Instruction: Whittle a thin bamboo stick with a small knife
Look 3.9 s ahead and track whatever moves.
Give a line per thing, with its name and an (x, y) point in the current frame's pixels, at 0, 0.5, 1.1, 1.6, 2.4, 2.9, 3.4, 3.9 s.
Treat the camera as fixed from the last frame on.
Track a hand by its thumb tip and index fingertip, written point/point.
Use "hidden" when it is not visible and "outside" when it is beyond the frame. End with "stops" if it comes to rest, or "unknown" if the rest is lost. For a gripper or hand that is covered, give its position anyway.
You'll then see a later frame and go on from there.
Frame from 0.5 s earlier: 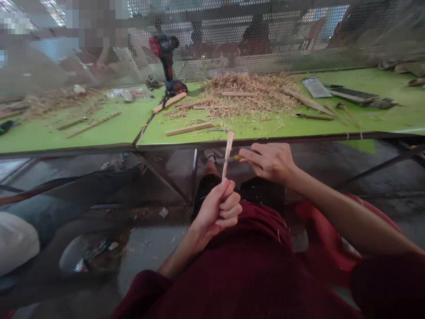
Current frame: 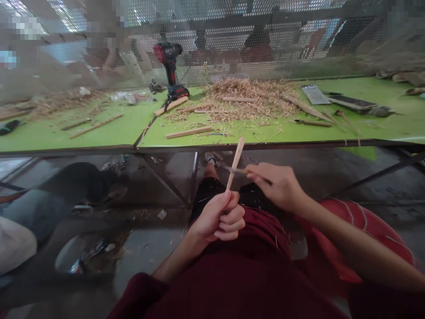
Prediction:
thin bamboo stick: (234, 166) (239, 168) (245, 177) (229, 168) (232, 167) (241, 177) (237, 168) (233, 168)
small yellow-handled knife: (242, 171) (237, 185) (291, 123) (237, 185) (234, 187) (259, 151) (236, 191) (239, 179)
left hand: (232, 188)/(223, 209) (240, 190)/(229, 208) (242, 199)/(230, 218) (237, 188)/(228, 210) (237, 186)/(235, 204) (240, 193)/(236, 210) (239, 190)/(235, 206) (234, 188)/(231, 205)
right hand: (249, 175)/(241, 171) (244, 185)/(237, 181) (289, 126)/(279, 124) (243, 189)/(237, 182) (241, 187)/(237, 182) (262, 156)/(262, 158) (242, 193)/(237, 188) (248, 173)/(246, 171)

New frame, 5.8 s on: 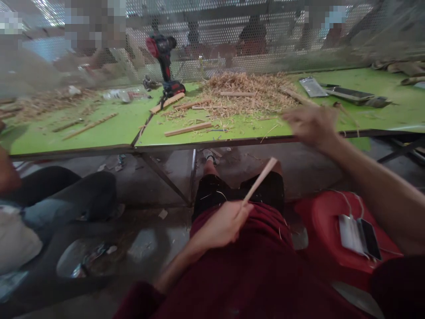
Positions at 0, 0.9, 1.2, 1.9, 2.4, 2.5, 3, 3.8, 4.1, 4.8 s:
thin bamboo stick: (258, 182) (261, 165) (257, 163) (236, 170) (235, 170) (235, 169) (240, 177) (241, 171) (250, 179) (237, 169)
small yellow-handled knife: (284, 115) (275, 135) (272, 135) (258, 154) (241, 172) (241, 170) (294, 111) (245, 179) (279, 131) (240, 176)
left hand: (252, 201)/(241, 217) (241, 188)/(233, 206) (252, 190)/(244, 203) (242, 177)/(243, 187) (241, 177)/(234, 191) (241, 176)/(233, 191) (245, 185)/(236, 201) (249, 180)/(238, 195) (253, 188)/(242, 204) (245, 178)/(235, 192)
right hand: (287, 118)/(281, 119) (262, 142)/(262, 151) (259, 142)/(261, 152) (254, 155)/(251, 159) (247, 173)/(239, 169) (248, 171)/(240, 169) (292, 116)/(287, 118) (250, 183)/(245, 178) (281, 136)/(276, 135) (248, 174)/(242, 173)

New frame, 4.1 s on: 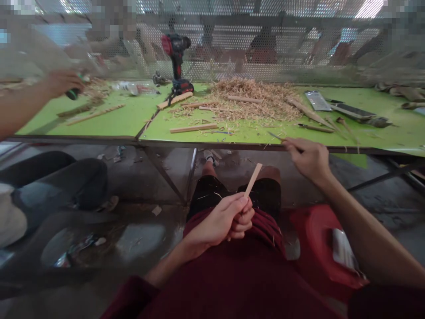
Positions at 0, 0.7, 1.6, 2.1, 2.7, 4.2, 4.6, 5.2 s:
thin bamboo stick: (252, 183) (239, 172) (247, 178) (238, 172) (243, 175) (222, 181) (225, 192) (257, 276)
small yellow-handled knife: (283, 140) (241, 180) (257, 177) (241, 180) (276, 152) (309, 96) (291, 159) (274, 220)
curled bamboo shaving: hidden hidden hidden hidden hidden (264, 133) (223, 287) (245, 273)
left hand: (254, 193)/(241, 207) (247, 182)/(235, 195) (251, 188)/(240, 202) (250, 182)/(235, 195) (253, 186)/(239, 199) (233, 187)/(221, 202) (231, 195)/(223, 208) (243, 283)/(234, 277)
right hand: (284, 145)/(280, 144) (250, 178)/(243, 177) (264, 180)/(256, 178) (248, 180)/(243, 176) (284, 155)/(274, 155) (302, 97)/(300, 97) unknown

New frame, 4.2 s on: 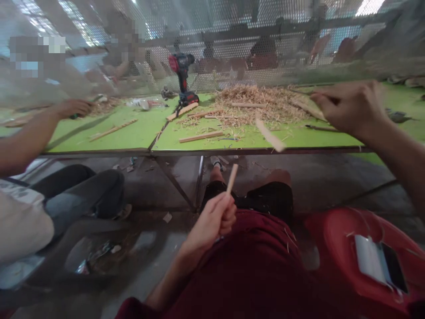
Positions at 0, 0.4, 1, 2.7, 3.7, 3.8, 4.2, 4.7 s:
thin bamboo stick: (230, 184) (235, 196) (274, 281) (240, 198) (234, 196) (232, 195) (225, 193) (224, 180)
small yellow-handled knife: (312, 94) (300, 158) (288, 223) (302, 225) (284, 239) (286, 239) (293, 238) (294, 181)
curled bamboo shaving: (268, 135) (239, 293) (260, 278) hidden hidden hidden (224, 202) (232, 192)
left hand: (242, 190)/(231, 206) (240, 198)/(233, 212) (259, 288)/(250, 282) (237, 210)/(237, 210) (231, 206)/(229, 206) (229, 206)/(228, 206) (224, 203)/(224, 203) (228, 193)/(224, 194)

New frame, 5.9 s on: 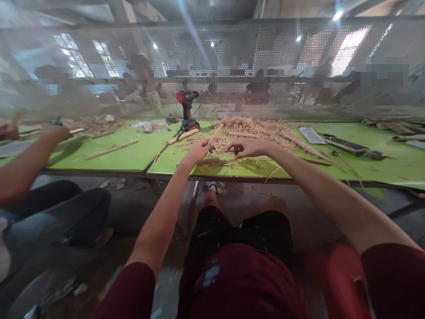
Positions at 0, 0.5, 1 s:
thin bamboo stick: (215, 134) (204, 138) (205, 140)
small yellow-handled knife: (231, 151) (242, 136) (277, 156)
left hand: (215, 144)/(213, 151) (202, 148)/(202, 155) (204, 149)/(200, 154)
right hand: (238, 157)/(229, 153) (242, 148)/(240, 143) (286, 155)/(281, 153)

